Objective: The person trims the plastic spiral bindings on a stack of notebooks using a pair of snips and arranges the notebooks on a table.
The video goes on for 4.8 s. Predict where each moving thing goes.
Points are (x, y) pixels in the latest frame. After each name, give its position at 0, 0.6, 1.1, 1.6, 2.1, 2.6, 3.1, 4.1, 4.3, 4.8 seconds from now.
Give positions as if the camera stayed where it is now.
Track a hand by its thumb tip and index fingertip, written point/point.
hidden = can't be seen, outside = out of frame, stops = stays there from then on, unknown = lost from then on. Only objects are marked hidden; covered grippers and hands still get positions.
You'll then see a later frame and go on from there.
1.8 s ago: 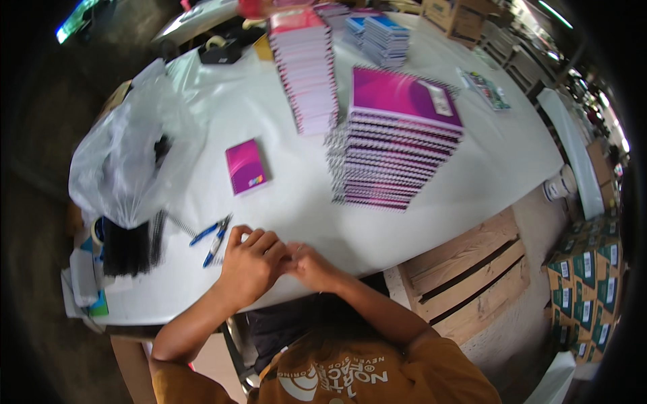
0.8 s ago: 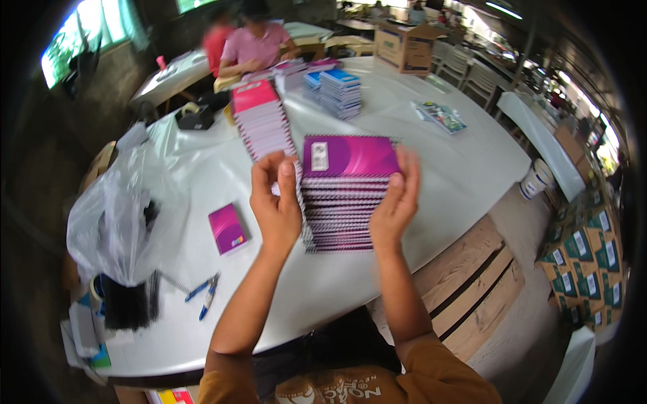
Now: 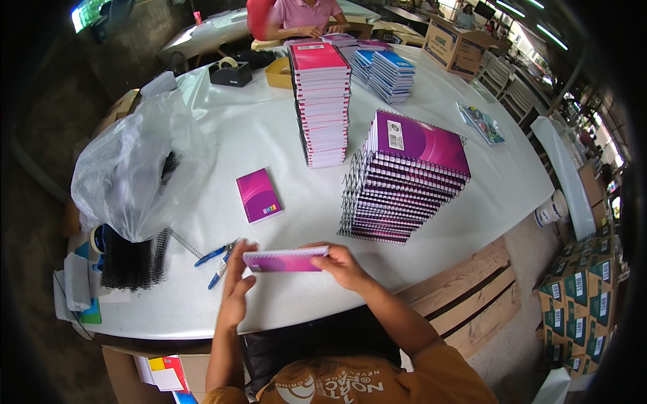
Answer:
purple spiral notebook: (286, 260) (287, 267) (295, 261) (297, 264) (281, 269) (269, 296) (275, 306) (289, 298) (287, 292) (275, 292)
black spiral coil: (186, 243) (188, 244) (249, 258) (260, 254) (265, 265) (249, 289) (251, 309) (266, 289) (260, 278) (253, 289)
left hand: (257, 278)/(250, 244) (181, 241)/(171, 238) (250, 260)/(248, 266) (254, 260)/(252, 250) (253, 268)/(251, 256) (254, 292)/(201, 250) (273, 313)/(242, 288) (300, 308)/(249, 262) (310, 341)/(289, 288) (314, 326)/(288, 281)
right hand: (309, 263)/(299, 255) (294, 271)/(286, 258) (303, 266)/(294, 252) (299, 272)/(291, 258) (290, 277)/(276, 263) (285, 302)/(266, 288) (282, 315)/(266, 299) (288, 297)/(280, 281) (290, 299)/(284, 280) (287, 303)/(279, 282)

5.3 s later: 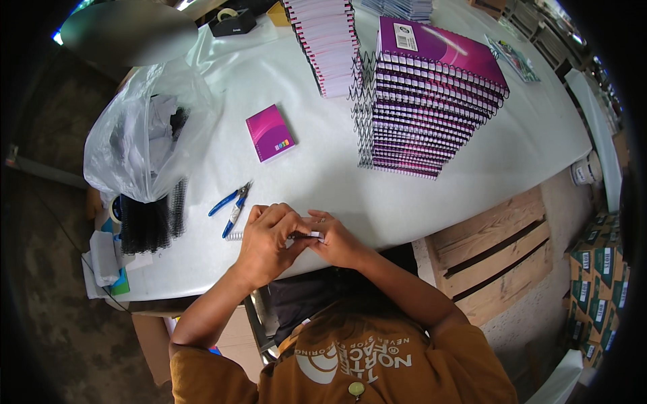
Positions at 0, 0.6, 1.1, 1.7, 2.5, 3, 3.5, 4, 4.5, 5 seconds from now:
purple spiral notebook: (293, 236) (299, 231) (305, 230) (362, 199) (438, 43) stops
purple spiral notebook: (270, 132) (270, 132) (270, 132) (270, 132) (270, 132) (270, 132) (288, 167) (287, 205) (282, 206) (280, 212)
black spiral coil: (239, 235) (240, 226) (242, 229) (358, 193) (437, 24) (448, 28) (448, 28) hidden hidden hidden
black spiral coil: hidden hidden hidden hidden hidden hidden hidden hidden (180, 191) (177, 213)
left hand: (306, 238)/(309, 219) (310, 234)/(306, 216) (315, 240)/(320, 218) (363, 206)/(358, 156) (403, 29)/(377, 20) (306, 53)/(302, 45) (266, 194)/(270, 182) (274, 219)/(264, 203) (184, 198)/(176, 197) (179, 213)/(175, 216)
right hand: (299, 242)/(292, 227) (302, 239)/(294, 226) (304, 238)/(298, 227) (368, 199)/(380, 155) (508, 78)/(508, 60) (507, 107)/(526, 93) (349, 162)/(308, 191) (303, 206)/(300, 194) (298, 210)/(287, 185) (293, 214)/(280, 203)

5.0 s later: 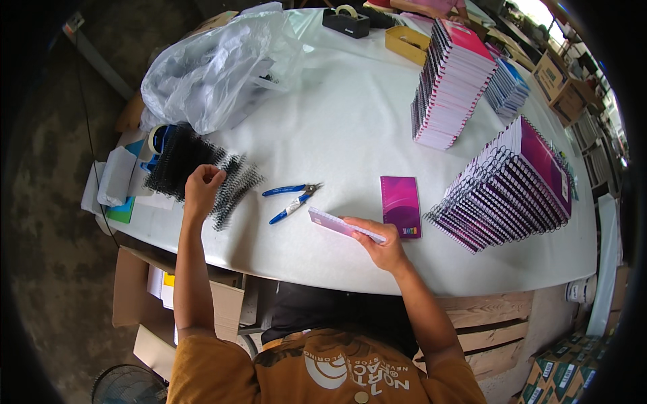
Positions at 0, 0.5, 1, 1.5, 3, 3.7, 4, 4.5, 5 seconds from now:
purple spiral notebook: (346, 226) (347, 227) (351, 220) (350, 222) (352, 219) (352, 226) (341, 227) (342, 234) (330, 239)
black spiral coil: (224, 174) (234, 164) (305, 208) (276, 219) hidden hidden (312, 210) (304, 215) (299, 220)
left hand: (227, 176)/(220, 175) (231, 170)/(224, 165) (301, 207)/(294, 218) (300, 188)/(292, 219) (296, 202)/(294, 198) (301, 208)/(301, 199) (315, 213)/(320, 201) (302, 222)/(308, 204) (293, 234)/(307, 204)
right hand: (353, 233)/(346, 218) (352, 233)/(347, 217) (356, 229)/(353, 213) (354, 231)/(350, 214) (329, 217)/(326, 205) (333, 227)/(331, 212) (339, 233)/(331, 216) (341, 238)/(334, 221) (337, 248)/(328, 228)

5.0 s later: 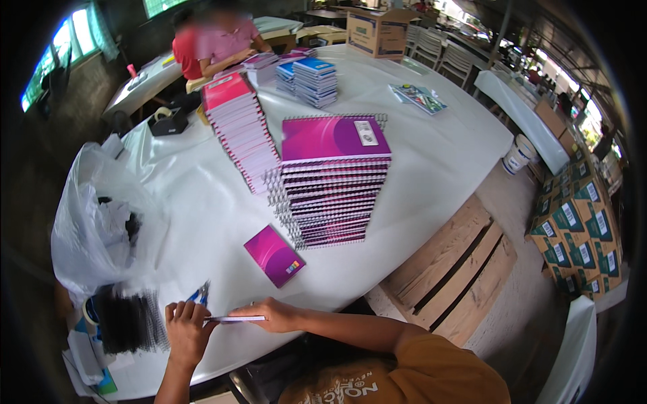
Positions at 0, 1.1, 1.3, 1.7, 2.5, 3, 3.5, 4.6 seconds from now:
purple spiral notebook: (236, 319) (248, 328) (254, 331) (234, 322) (237, 308) (256, 316) (328, 140) (339, 136)
purple spiral notebook: (274, 256) (274, 256) (274, 256) (274, 256) (274, 256) (274, 256) (274, 256) (304, 310)
black spiral coil: (209, 319) (197, 322) (192, 333) (211, 331) (198, 318) (252, 305) (327, 163) (337, 156)
left hand: (215, 332)/(204, 305) (277, 351)/(224, 322) (275, 343)/(226, 314) (276, 329)/(234, 295) (258, 315)/(254, 299) (261, 316)/(246, 289) (289, 155)/(275, 140) (296, 313)/(286, 284)
right hand: (251, 320)/(231, 312) (250, 333)/(232, 322) (253, 329)/(234, 315) (251, 334)/(233, 305) (250, 317)/(243, 299) (255, 318)/(248, 285) (387, 150)/(387, 123) (326, 322)/(310, 311)

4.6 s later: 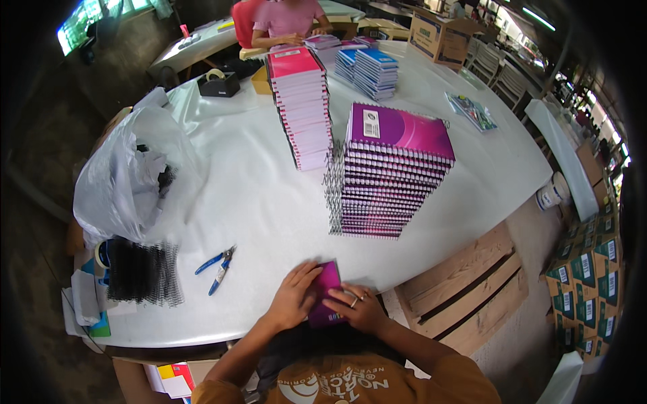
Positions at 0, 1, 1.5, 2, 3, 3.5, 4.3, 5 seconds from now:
purple spiral notebook: (322, 294) (284, 281) (283, 285) (281, 284) (293, 268) (280, 271) (272, 272) (274, 285)
black spiral coil: hidden hidden hidden (166, 260) (248, 259) (233, 244) (246, 269) (246, 276)
left hand: (315, 295)/(313, 264) (269, 287)/(263, 279) (194, 268)/(183, 259) (172, 272)/(167, 273) (243, 260)/(241, 265) (251, 270)/(249, 262) (250, 276)/(249, 265) (268, 293)/(245, 257)
right hand: (342, 310)/(329, 296) (291, 288)/(280, 276) (290, 290)/(277, 280) (288, 289)/(277, 279) (297, 271)/(288, 260) (290, 277)/(278, 263) (286, 280)/(273, 268) (285, 293)/(273, 280)

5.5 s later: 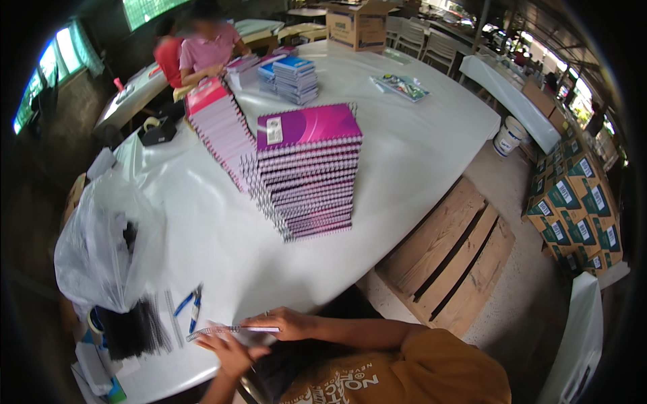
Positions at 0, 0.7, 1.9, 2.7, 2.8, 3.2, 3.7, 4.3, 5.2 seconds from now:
purple spiral notebook: (253, 329) (249, 344) (242, 317) (284, 50) (312, 122) (301, 128) (319, 125) (278, 150) (290, 136)
stack of purple spiral notebooks: (306, 182) (306, 182) (306, 182) (306, 182) (306, 182) (306, 182) (324, 177) (293, 205) (293, 201)
blue-handled snips: (191, 305) (191, 305) (191, 305) (191, 305) (191, 305) (191, 305) (191, 305) (191, 305) (207, 313)
black spiral coil: (212, 331) (207, 331) (204, 319) (300, 7) (313, 99) (302, 105) (321, 102) (283, 123) hidden
left hand: (259, 345)/(211, 329) (290, 345)/(243, 314) (256, 311)/(253, 302) (273, 101)/(266, 69) (318, 141)/(308, 101) (245, 140)/(242, 143) (267, 197)/(286, 196) (247, 246)/(262, 238) (203, 308)/(216, 302)
right hand: (263, 332)/(242, 324) (259, 334)/(242, 321) (250, 318)/(244, 306) (369, 93)/(391, 72) (383, 110)/(386, 90) (361, 127)/(362, 107) (364, 182)/(354, 180) (336, 229)/(325, 221) (240, 291)/(234, 282)

